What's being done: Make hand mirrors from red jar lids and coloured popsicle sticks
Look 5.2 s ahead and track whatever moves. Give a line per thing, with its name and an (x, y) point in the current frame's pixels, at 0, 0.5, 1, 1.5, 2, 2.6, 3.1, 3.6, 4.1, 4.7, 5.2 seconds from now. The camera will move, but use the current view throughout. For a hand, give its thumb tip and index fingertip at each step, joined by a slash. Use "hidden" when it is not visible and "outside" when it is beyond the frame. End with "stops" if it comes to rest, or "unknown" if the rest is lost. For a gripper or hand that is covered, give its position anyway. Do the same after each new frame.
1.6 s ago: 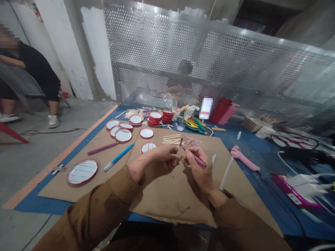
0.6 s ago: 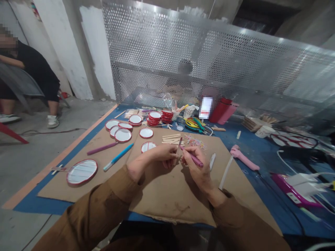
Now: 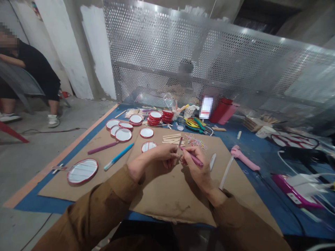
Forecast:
dark pink marker: (194, 158) (195, 157) (196, 158) (193, 157) (215, 153) hidden hidden hidden (219, 158) stops
greyish white pen: (212, 162) (212, 162) (212, 162) (212, 162) (211, 163) (210, 164) (207, 156) (210, 154) (207, 156) stops
right hand: (184, 151)/(183, 152) (184, 151)/(183, 151) (186, 150)/(185, 151) (184, 151)/(183, 152) (207, 148)/(205, 143) (216, 160)/(212, 161) (206, 156)/(201, 157) (206, 153)/(208, 154) (208, 165)/(202, 162) (199, 167)/(196, 166) (204, 167)/(200, 170)

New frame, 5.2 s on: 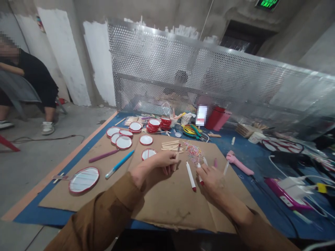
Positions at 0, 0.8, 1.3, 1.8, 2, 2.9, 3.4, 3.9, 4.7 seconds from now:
popsicle stick with coloured tip: (177, 155) (178, 156) (178, 157) (176, 167) (177, 161) (176, 158) stops
light purple marker: hidden hidden hidden hidden hidden (201, 126) (204, 149) (192, 160) (190, 159)
right hand: (202, 173)/(198, 176) (193, 140)/(192, 142) (168, 117)/(168, 120) (142, 119)/(142, 117) (140, 112)/(140, 111) (200, 122)/(202, 127) (200, 146)/(199, 147) (187, 158)/(185, 160) (186, 158)/(183, 158)

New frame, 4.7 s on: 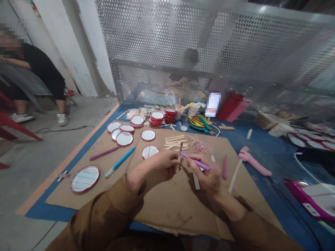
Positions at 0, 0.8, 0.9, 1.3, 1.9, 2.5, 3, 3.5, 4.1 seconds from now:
light purple marker: (195, 161) (200, 159) (202, 152) (194, 123) (211, 149) (192, 163) stops
right hand: (190, 160)/(187, 160) (194, 156)/(191, 156) (196, 149)/(193, 148) (189, 124)/(188, 127) (201, 147)/(199, 144) (186, 162)/(183, 158) stops

